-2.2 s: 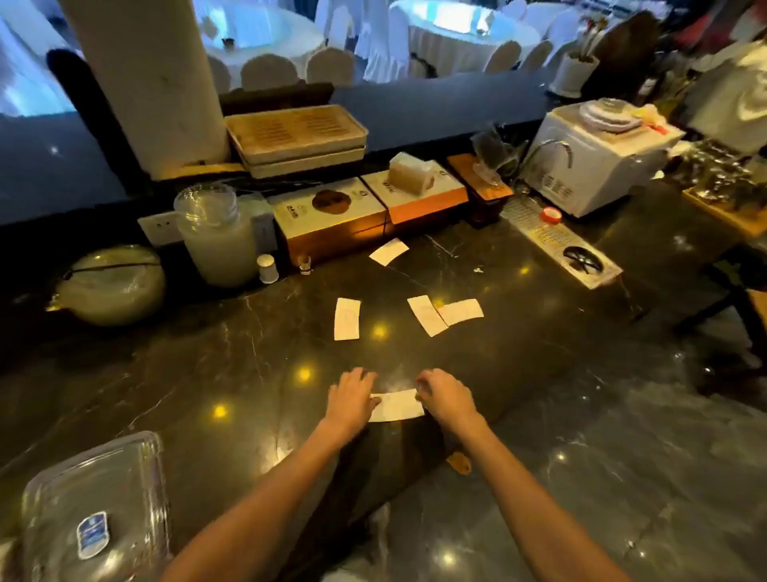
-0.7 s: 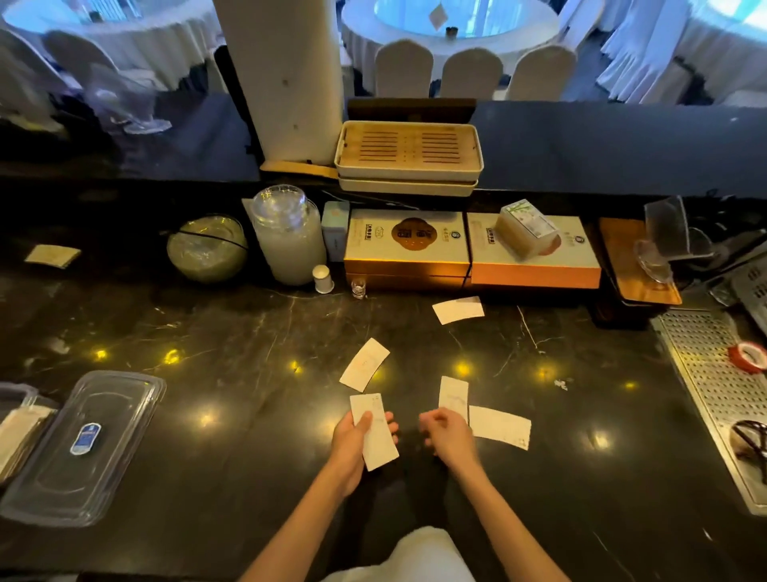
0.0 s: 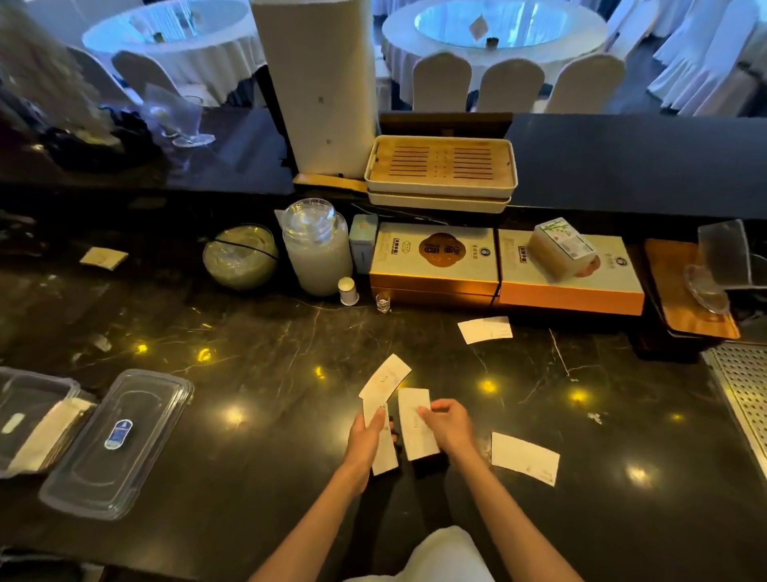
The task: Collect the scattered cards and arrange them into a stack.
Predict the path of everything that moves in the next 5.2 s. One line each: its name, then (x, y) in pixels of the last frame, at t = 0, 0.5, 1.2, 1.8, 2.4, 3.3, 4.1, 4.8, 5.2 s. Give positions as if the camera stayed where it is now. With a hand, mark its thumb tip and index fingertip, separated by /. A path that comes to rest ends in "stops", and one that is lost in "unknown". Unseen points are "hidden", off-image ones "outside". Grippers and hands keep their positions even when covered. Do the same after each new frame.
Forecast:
white paper cards: (381, 442) (409, 433) (398, 443) (409, 395) (382, 423) (326, 427) (318, 409) (262, 473) (177, 487)
white paper card: (525, 458) (520, 456) (420, 423) (408, 393) hidden hidden hidden hidden hidden
white paper card: (485, 329) (485, 329) (485, 329) (481, 328) (457, 385) (332, 423) (325, 408) hidden hidden
white paper card: (385, 379) (385, 379) (385, 379) (385, 379) (385, 379) (382, 385) (399, 394) (296, 449) hidden
left hand: (384, 410)/(385, 405) (409, 411)/(406, 396) (397, 387)/(424, 414) (412, 374)/(412, 367) (386, 388)/(383, 387) (326, 386)/(345, 401) (317, 370)/(337, 394) (272, 406)/(311, 449) (165, 429)/(222, 439)
right hand: (420, 409)/(431, 407) (525, 437)/(534, 427) (436, 411)/(437, 400) (484, 330)/(476, 315) (458, 402)/(466, 381) (385, 381)/(371, 357) (385, 409)/(400, 385) (288, 466)/(266, 428) (178, 510)/(176, 465)

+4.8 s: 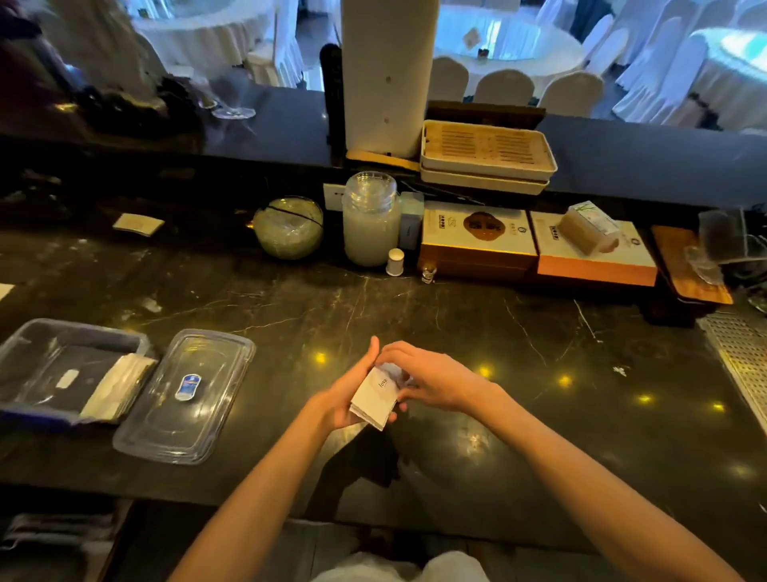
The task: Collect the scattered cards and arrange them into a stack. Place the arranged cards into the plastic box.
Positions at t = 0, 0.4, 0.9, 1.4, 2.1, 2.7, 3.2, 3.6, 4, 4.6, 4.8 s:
white paper cards: (374, 400) (316, 403) (126, 472) outside outside outside (124, 202) (147, 221) (147, 223) (152, 226) (153, 230)
left hand: (381, 341)/(413, 380) (303, 352)/(342, 367) (102, 402)/(167, 397) outside outside outside (105, 197)/(108, 202) (135, 217)/(125, 210) (138, 220)/(129, 213) (142, 225)/(146, 214) (137, 222)/(146, 220)
right hand: (397, 393)/(374, 361) (332, 416)/(320, 381) (115, 555)/(101, 509) outside outside outside (134, 194)/(151, 197) (160, 217)/(171, 224) (166, 220)/(174, 218) (172, 224)/(169, 219) (174, 228)/(176, 221)

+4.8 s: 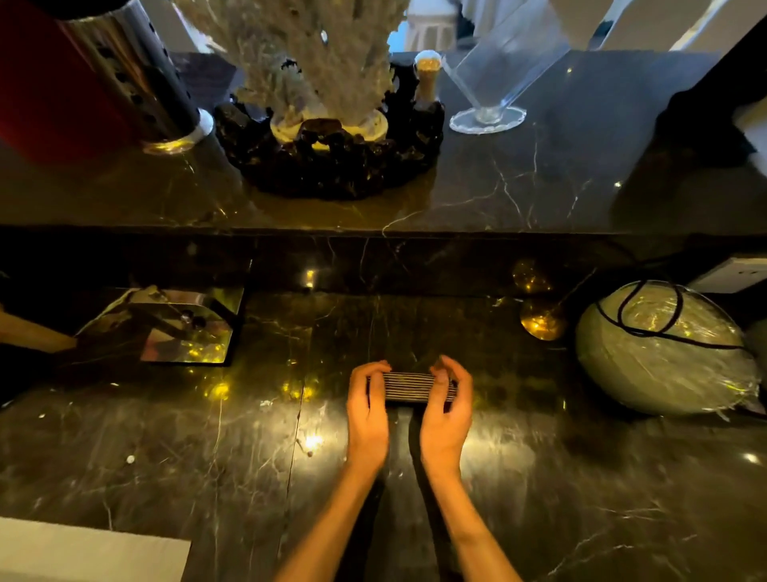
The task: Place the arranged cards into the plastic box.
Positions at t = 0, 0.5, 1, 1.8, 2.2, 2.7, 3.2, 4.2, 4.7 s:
white paper cards: (410, 386) (405, 386) (420, 495) outside outside outside outside outside outside
left hand: (379, 375)/(389, 366) (369, 372)/(373, 359) (381, 468)/(393, 469) (427, 573)/(421, 556) outside outside outside outside outside
right hand: (442, 374)/(439, 359) (435, 372)/(432, 361) (458, 480)/(449, 472) (461, 492)/(461, 492) outside outside outside outside outside

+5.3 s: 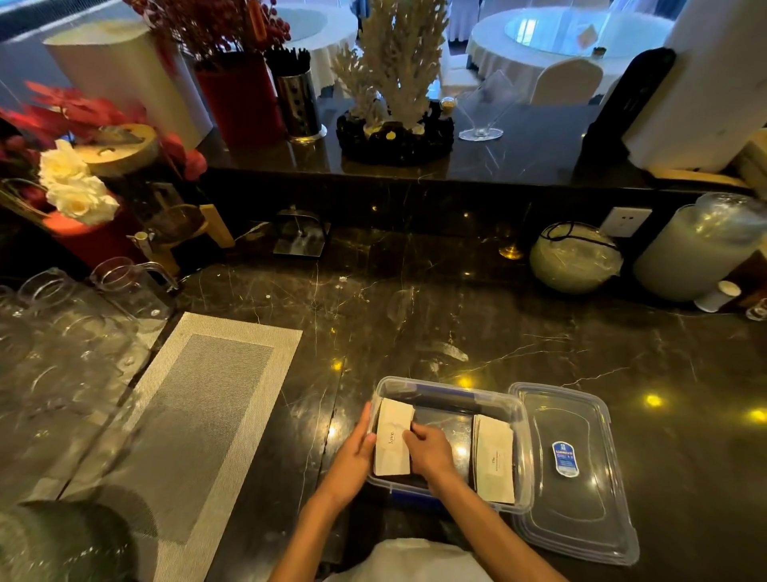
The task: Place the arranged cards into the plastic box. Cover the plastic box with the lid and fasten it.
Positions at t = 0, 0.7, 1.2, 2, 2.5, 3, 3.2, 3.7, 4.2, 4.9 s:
clear plastic lid with blue sticker: (566, 463) (566, 463) (566, 463) (566, 463) (546, 463) (561, 445) (567, 428) (492, 338) (437, 396) (440, 426)
left hand: (377, 429)/(371, 397) (378, 427)/(371, 397) (378, 428)/(372, 398) (512, 372)/(514, 362) (546, 409)/(548, 378) (544, 395)/(545, 364) (542, 377)/(536, 345) (443, 325)/(436, 324) (377, 401)/(371, 408) (383, 434)/(373, 423)
right hand: (404, 430)/(398, 427) (426, 421)/(422, 427) (431, 427)/(440, 420) (588, 507)/(579, 494) (568, 557)/(578, 555) (613, 537)/(618, 528) (625, 516)/(654, 515) (574, 395)/(587, 377) (524, 427)/(516, 422) (527, 452)/(533, 442)

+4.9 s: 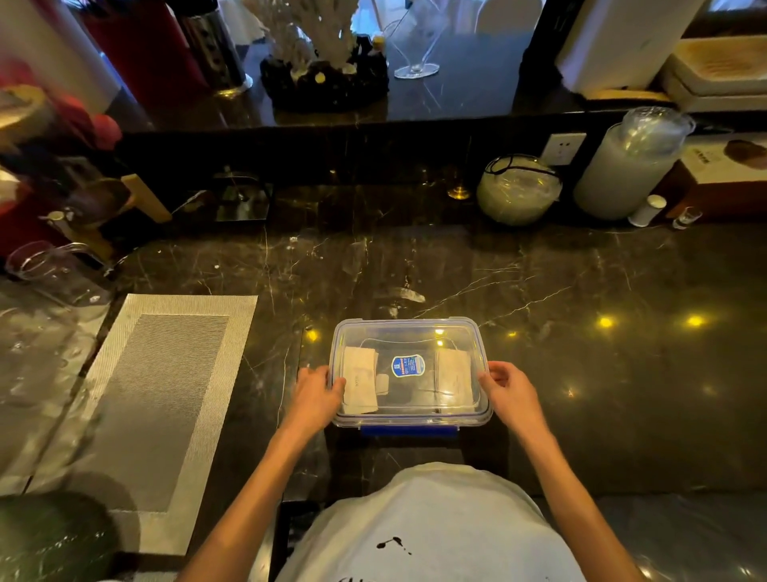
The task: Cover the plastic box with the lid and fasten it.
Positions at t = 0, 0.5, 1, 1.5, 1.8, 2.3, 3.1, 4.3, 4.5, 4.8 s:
left hand: (345, 377)/(336, 369) (342, 379)/(338, 370) (363, 327)/(345, 300) (407, 339)/(394, 326) (404, 334)/(397, 312) (400, 325)/(398, 312) stops
right hand: (480, 371)/(486, 362) (478, 378)/(486, 370) (394, 383)/(403, 339) (395, 383)/(405, 338) (396, 382)/(405, 338) (396, 382)/(404, 339) (437, 439)/(417, 383) (422, 434)/(421, 391) (413, 433)/(414, 382) (415, 400)/(419, 373)

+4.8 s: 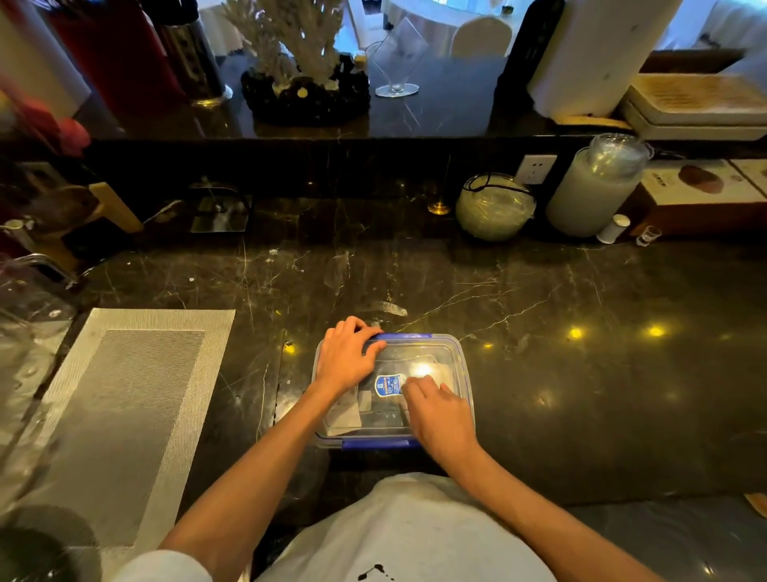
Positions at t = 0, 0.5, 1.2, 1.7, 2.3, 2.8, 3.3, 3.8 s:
white paper cards: (343, 410) (343, 410) (336, 389) (333, 364) (331, 327) (327, 265) (324, 198) (327, 185)
clear plastic lid with blue sticker: (392, 388) (392, 387) (386, 378) (382, 365) (378, 330) (370, 274) (360, 205) (360, 192)
clear plastic box with blue latches: (393, 397) (393, 397) (387, 388) (382, 375) (379, 339) (371, 282) (361, 213) (360, 201)
left hand: (381, 340)/(378, 326) (381, 340)/(378, 326) (317, 395)/(316, 376) (358, 404)/(347, 364) (373, 384)/(354, 340) (367, 316)/(352, 284) (358, 237)/(345, 213) (344, 232)/(346, 196)
right hand: (399, 416)/(403, 388) (377, 452)/(376, 388) (459, 372)/(450, 359) (413, 407)/(421, 364) (400, 373)/(415, 335) (390, 307)/(404, 276) (376, 231)/(387, 206) (370, 217)/(383, 194)

